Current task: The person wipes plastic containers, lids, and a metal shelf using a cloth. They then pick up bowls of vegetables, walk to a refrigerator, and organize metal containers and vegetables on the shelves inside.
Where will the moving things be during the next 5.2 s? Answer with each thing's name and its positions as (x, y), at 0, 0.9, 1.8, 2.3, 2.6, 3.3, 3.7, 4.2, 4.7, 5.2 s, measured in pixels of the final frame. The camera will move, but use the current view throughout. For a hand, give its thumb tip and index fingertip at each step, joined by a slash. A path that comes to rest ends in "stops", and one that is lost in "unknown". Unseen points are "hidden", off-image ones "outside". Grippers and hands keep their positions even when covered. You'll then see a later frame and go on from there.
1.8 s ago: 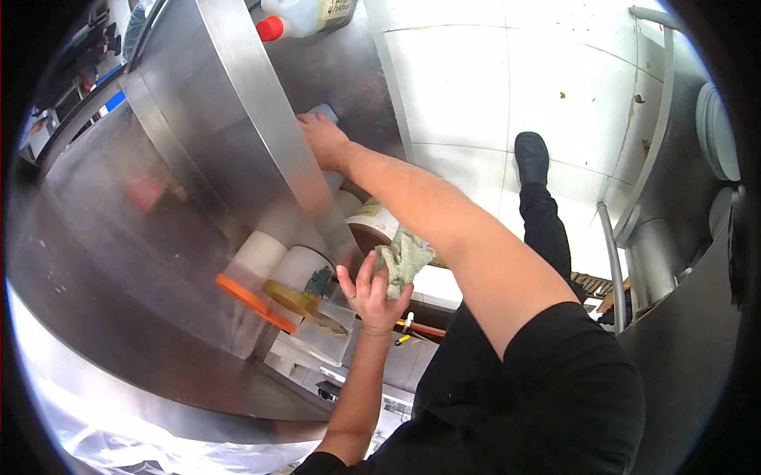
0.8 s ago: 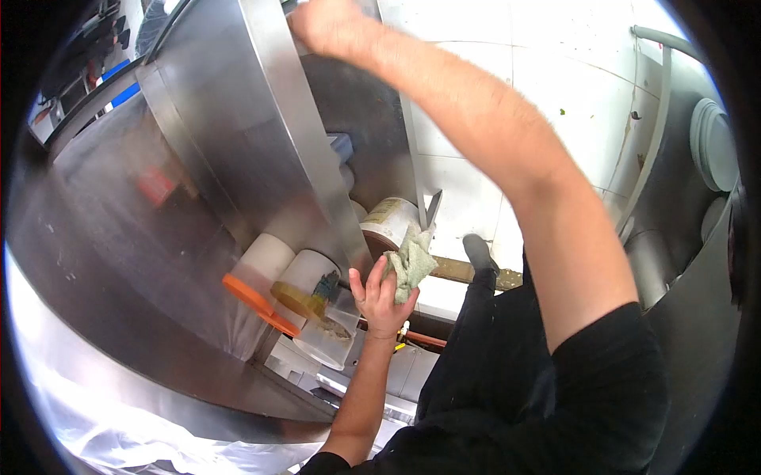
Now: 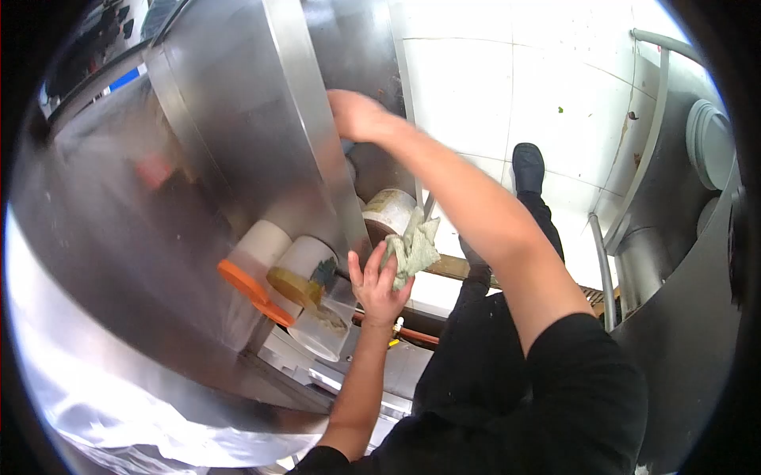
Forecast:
pale green cloth: (414, 248) (381, 155) (366, 106) (352, 16) (381, 110) (375, 86) (379, 111) (358, 64) (350, 9) (387, 124)
left hand: (406, 272)/(395, 258) (370, 233)/(354, 236) (367, 237)/(359, 238) (368, 234)/(364, 236) (365, 234)/(363, 230) (366, 234)/(364, 230) (366, 230)/(364, 226) (365, 229)/(364, 233) (363, 232)/(363, 228) (367, 230)/(365, 234)
right hand: (312, 126)/(316, 113) (371, 171)/(366, 164) (371, 151)/(367, 139) (363, 57)/(357, 35) (380, 146)/(378, 135) (373, 96)/(371, 87) (373, 146)/(368, 135) (352, 100)/(350, 92) (364, 29)/(363, 12) (381, 126)/(382, 123)

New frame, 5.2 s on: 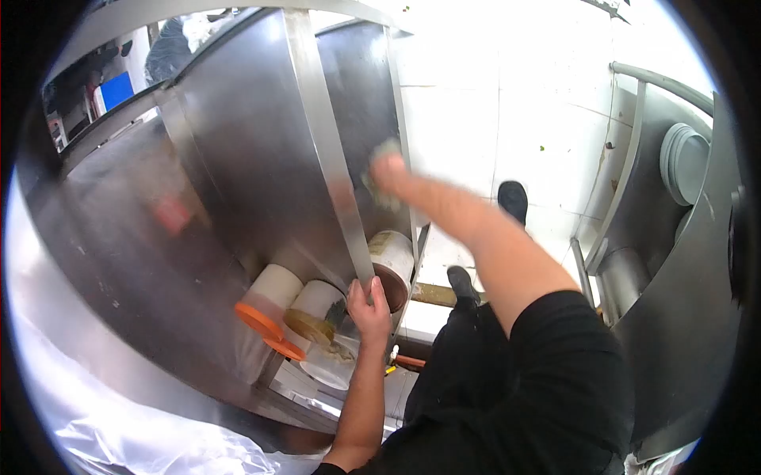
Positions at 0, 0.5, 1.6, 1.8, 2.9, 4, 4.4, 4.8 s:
pale green cloth: (384, 173) (356, 113) (311, 72) (305, 99) (336, 54) (340, 33) (296, 45) (306, 69)
right hand: (379, 176)/(379, 172) (354, 141)/(351, 131) (285, 101)/(285, 101) (283, 121)/(284, 119) (348, 56)/(340, 41) (347, 40)/(345, 22) (277, 67)/(267, 50) (297, 117)/(294, 112)

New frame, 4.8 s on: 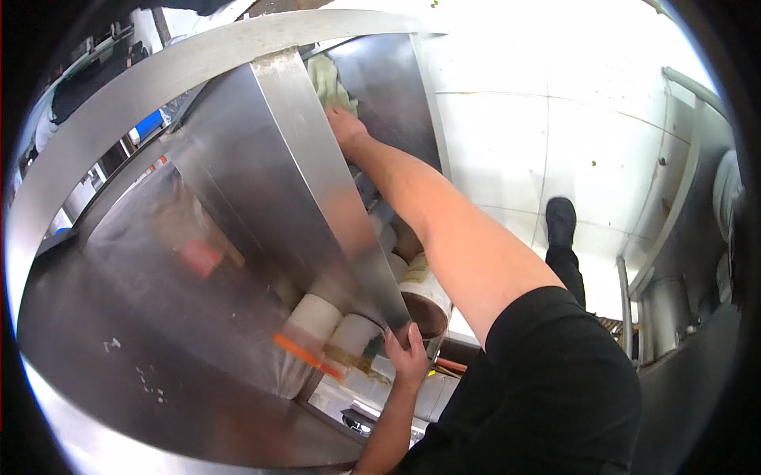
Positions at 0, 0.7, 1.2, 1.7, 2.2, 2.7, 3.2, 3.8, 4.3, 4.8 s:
pale green cloth: (329, 85) (385, 120) (398, 105) (397, 136) (393, 160) (428, 204) (449, 276) (424, 81) (301, 15) (441, 31)
left hand: (412, 325)/(407, 320) (411, 324)/(407, 319) (411, 324)/(407, 323) (410, 326)/(407, 321) (409, 322)/(408, 317) (412, 323)/(410, 322) (410, 328)/(401, 322) (410, 327)/(405, 327) (331, 177)/(311, 190) (325, 118)/(316, 128)
right hand: (326, 140)/(322, 133) (385, 158)/(382, 148) (409, 148)/(409, 133) (389, 132)/(390, 131) (392, 182)/(390, 176) (428, 236)/(431, 233) (445, 267)/(446, 250) (402, 63)/(418, 54) (281, 20)/(301, 17) (423, 33)/(440, 42)

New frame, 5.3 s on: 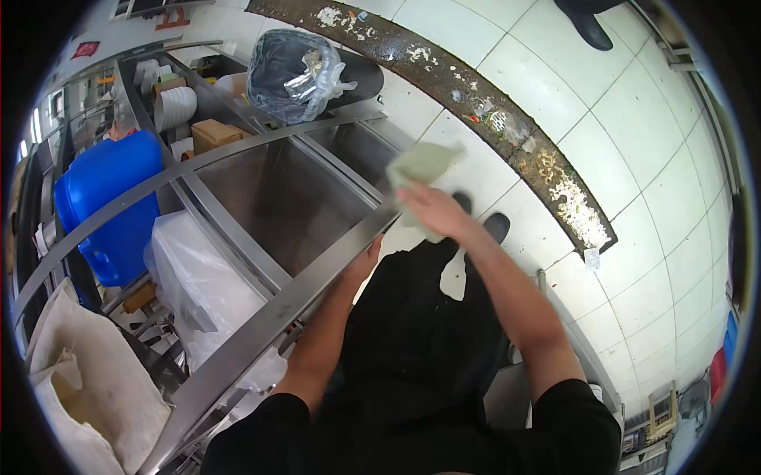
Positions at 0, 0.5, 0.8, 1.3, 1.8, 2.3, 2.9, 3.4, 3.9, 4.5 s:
pale green cloth: (420, 172) (344, 150) (405, 192) (453, 142) (428, 170) (409, 124) (319, 150) (337, 182) (474, 177) (495, 197)
left hand: (382, 239)/(367, 228) (376, 239)/(370, 237) (384, 217)/(376, 219) (390, 216)/(375, 222) (381, 214)/(372, 222) (383, 224)/(373, 226) (379, 222)/(373, 223) (381, 219)/(374, 216) (406, 212)/(434, 189) (507, 367)/(488, 350)
right hand: (401, 195)/(410, 179) (314, 163)/(323, 152) (368, 163)/(380, 156) (416, 120)/(427, 128) (396, 150)/(400, 148) (382, 124)/(382, 123) (280, 147)/(274, 140) (326, 206)/(328, 204) (409, 169)/(422, 164) (523, 15)/(531, 19)

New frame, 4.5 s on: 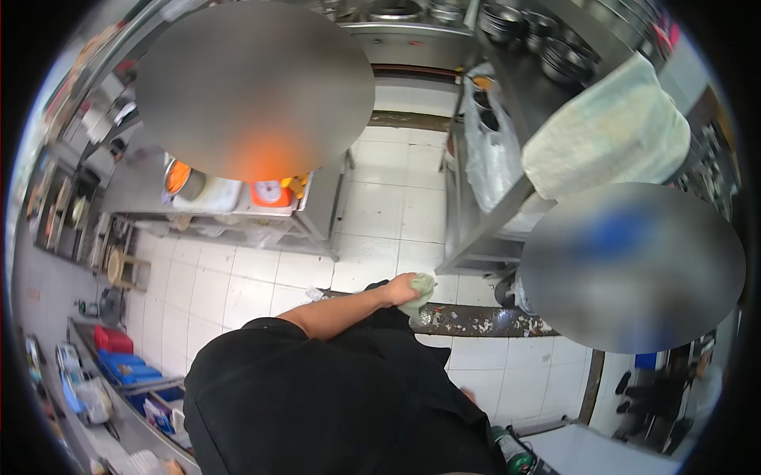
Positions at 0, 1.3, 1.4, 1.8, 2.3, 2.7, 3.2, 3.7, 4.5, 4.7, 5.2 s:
pale green cloth: (417, 293) (238, 238) (235, 198) (240, 186) stops
plastic bag of green vegetables: hidden (238, 229) (238, 229) (238, 229) (284, 247) (231, 230) (190, 291) (186, 290) (186, 317) (180, 321) (167, 286)
plastic bag of pale cabbage: hidden (230, 213) (230, 213) (230, 213) (230, 213) (230, 213) (230, 213) (230, 213) (236, 200) (241, 210) (194, 280)
left hand: (421, 293)/(424, 285) (191, 310)/(201, 310) (187, 302)/(197, 303) (172, 229)/(180, 230) (229, 260)/(231, 262) (202, 248)/(212, 253) (195, 281)/(187, 279) (176, 305)/(178, 304) (185, 327)/(186, 331) (177, 326)/(180, 325) (164, 300)/(170, 296)
right hand: (464, 377)/(459, 378) (207, 245)/(211, 231) (206, 216)/(213, 198) (213, 248)/(226, 241) (282, 232)/(286, 237) (223, 235)/(226, 238) (170, 287)/(172, 290) (183, 277)/(188, 278) (216, 196)/(228, 188) (227, 198)/(232, 200) (179, 256)/(177, 260)

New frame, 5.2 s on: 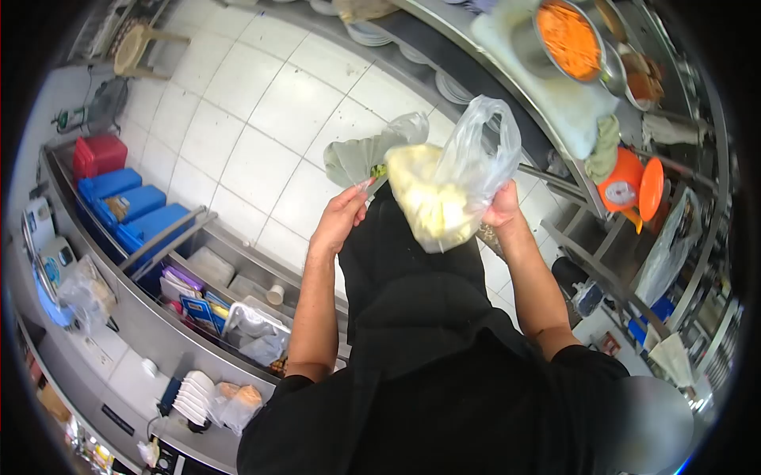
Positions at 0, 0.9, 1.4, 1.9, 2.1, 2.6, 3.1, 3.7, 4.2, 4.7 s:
plastic bag of green vegetables: (360, 157) (580, 306) (583, 321) (597, 281) (599, 285) (589, 335) (603, 352) (607, 355) (596, 384) (597, 393)
plastic bag of pale cabbage: (446, 184) (518, 216) (510, 268) (571, 236) (588, 237) (599, 303) (609, 324) (618, 334) (606, 366) (605, 377)
left hand: (363, 196)/(372, 186) (553, 351)/(571, 305) (570, 357)/(588, 322) (591, 305)/(597, 283) (606, 303)/(605, 284) (607, 337)/(604, 326) (614, 351)/(609, 347) (616, 358)/(609, 356) (609, 382)/(604, 380) (604, 392)/(599, 393)
right hand: (486, 163)/(465, 158) (563, 229)/(560, 213) (497, 274)/(488, 258) unknown

